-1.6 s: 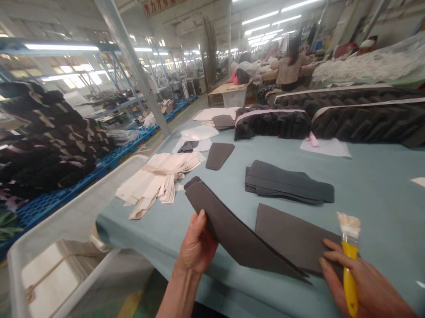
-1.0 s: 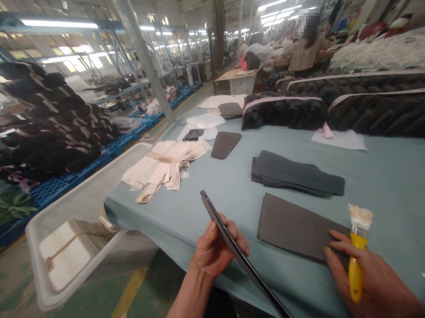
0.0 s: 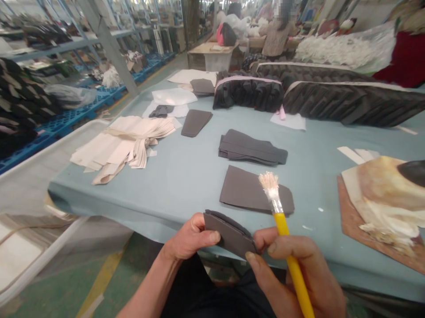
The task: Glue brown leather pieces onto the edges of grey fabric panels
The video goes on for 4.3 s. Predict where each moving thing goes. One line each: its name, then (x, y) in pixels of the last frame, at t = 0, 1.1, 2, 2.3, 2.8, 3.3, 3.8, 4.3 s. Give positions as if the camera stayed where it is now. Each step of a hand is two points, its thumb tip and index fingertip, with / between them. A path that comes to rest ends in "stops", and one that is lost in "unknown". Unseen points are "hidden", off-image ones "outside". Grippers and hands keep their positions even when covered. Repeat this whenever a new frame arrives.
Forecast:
yellow-handled glue brush: (288, 247) (323, 279) (328, 306) (316, 292) (316, 279) (312, 275) (335, 249) (302, 247)
bunch of brown leather pieces: (231, 237) (259, 264) (226, 246) (238, 246) (240, 248) (240, 254) (237, 238) (246, 253)
left hand: (219, 235)/(230, 240) (242, 246)/(248, 247) (214, 208)/(216, 206) (214, 211)/(220, 209) (214, 212)/(224, 210) (209, 210)/(209, 211) (206, 205)/(211, 200) (224, 215)/(229, 214)
right hand: (257, 249)/(271, 261) (280, 270)/(306, 282) (276, 315)/(305, 306) (269, 291)/(297, 291) (278, 272)/(299, 276) (268, 270)/(288, 267) (269, 242)/(295, 249) (259, 242)/(281, 243)

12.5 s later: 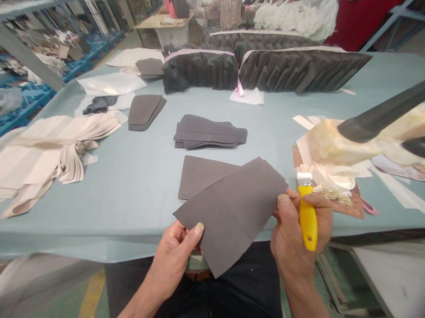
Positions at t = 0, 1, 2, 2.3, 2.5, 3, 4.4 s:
yellow-handled glue brush: (307, 210) (278, 182) (273, 182) (274, 184) (274, 183) (273, 181) (279, 185)
single brown leather piece: (232, 212) (216, 178) (222, 177) (222, 179) (222, 178) (217, 178) (218, 177)
left hand: (206, 223)/(208, 227) (188, 168)/(175, 183) (193, 166)/(181, 178) (194, 170)/(180, 180) (194, 171)/(180, 181) (192, 171)/(179, 180) (246, 169)/(243, 171)
right hand: (279, 197)/(299, 204) (257, 178)/(271, 180) (253, 185)/(267, 180) (254, 185)/(269, 180) (253, 186)/(269, 181) (255, 184)/(264, 183) (267, 193)/(266, 184)

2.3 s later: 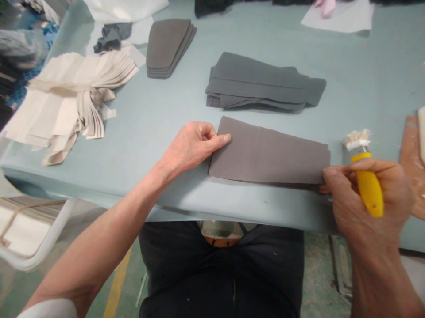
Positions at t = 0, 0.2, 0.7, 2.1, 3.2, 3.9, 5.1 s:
yellow-handled glue brush: (366, 175) (366, 174) (366, 171) (368, 176) (357, 177) (327, 178) (326, 173)
single brown leather piece: (268, 155) (268, 154) (262, 152) (268, 152) (257, 154) (244, 158) (250, 163)
left hand: (231, 137)/(209, 150) (230, 139)/(209, 151) (226, 139)/(208, 150) (315, 144)/(301, 147) (308, 149)/(296, 152) (295, 153)/(288, 153) (205, 160)/(211, 151)
right hand: (321, 172)/(351, 167) (319, 172)/(349, 168) (323, 169)/(342, 170) (337, 184)/(344, 172) (332, 183)/(333, 175) (315, 181)/(304, 178) (311, 180)/(302, 170)

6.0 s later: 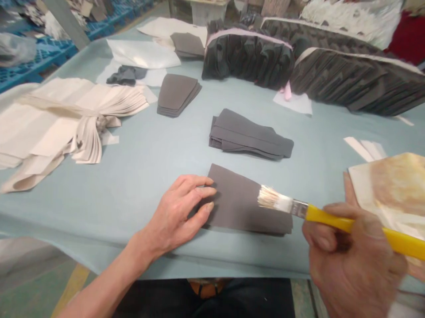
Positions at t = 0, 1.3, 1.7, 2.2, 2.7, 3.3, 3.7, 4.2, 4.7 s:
yellow-handled glue brush: (342, 223) (259, 169) (281, 176) (318, 196) (352, 229) (286, 178) (261, 173) (325, 210) (312, 227)
left hand: (207, 204)/(216, 199) (212, 202)/(218, 192) (209, 201)/(217, 190) (210, 202)/(218, 189) (209, 201)/(218, 190) (211, 200)/(217, 192) (213, 200)/(218, 191) (211, 202)/(218, 191) (203, 192)/(217, 189)
right hand: (353, 213)/(321, 217) (239, 169)/(237, 172) (255, 177)/(255, 179) (289, 195)/(286, 196) (322, 220)/(318, 219) (255, 177)/(252, 178) (239, 173)/(239, 177) (296, 207)/(292, 206) (299, 227)/(298, 226)

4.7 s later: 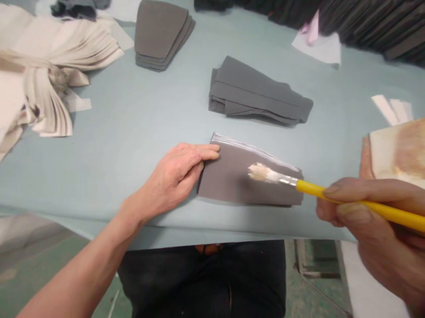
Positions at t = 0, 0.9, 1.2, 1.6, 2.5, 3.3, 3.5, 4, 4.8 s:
yellow-handled glue brush: (342, 200) (304, 218) (347, 216) (383, 212) (380, 205) (368, 228) (319, 212) outside (365, 151)
left hand: (203, 165)/(220, 161) (212, 171)/(217, 167) (214, 172)/(217, 165) (215, 171)/(219, 165) (215, 171)/(216, 163) (214, 171)/(215, 164) (214, 172)/(217, 165) (212, 172)/(215, 166) (219, 96)/(210, 96)
right hand: (323, 200)/(322, 199) (268, 213)/(267, 219) (306, 213)/(302, 215) (344, 207)/(342, 209) (356, 186)/(345, 199) (346, 207)/(332, 222) (309, 197)/(301, 213) (406, 211)/(373, 220) (350, 145)/(332, 144)

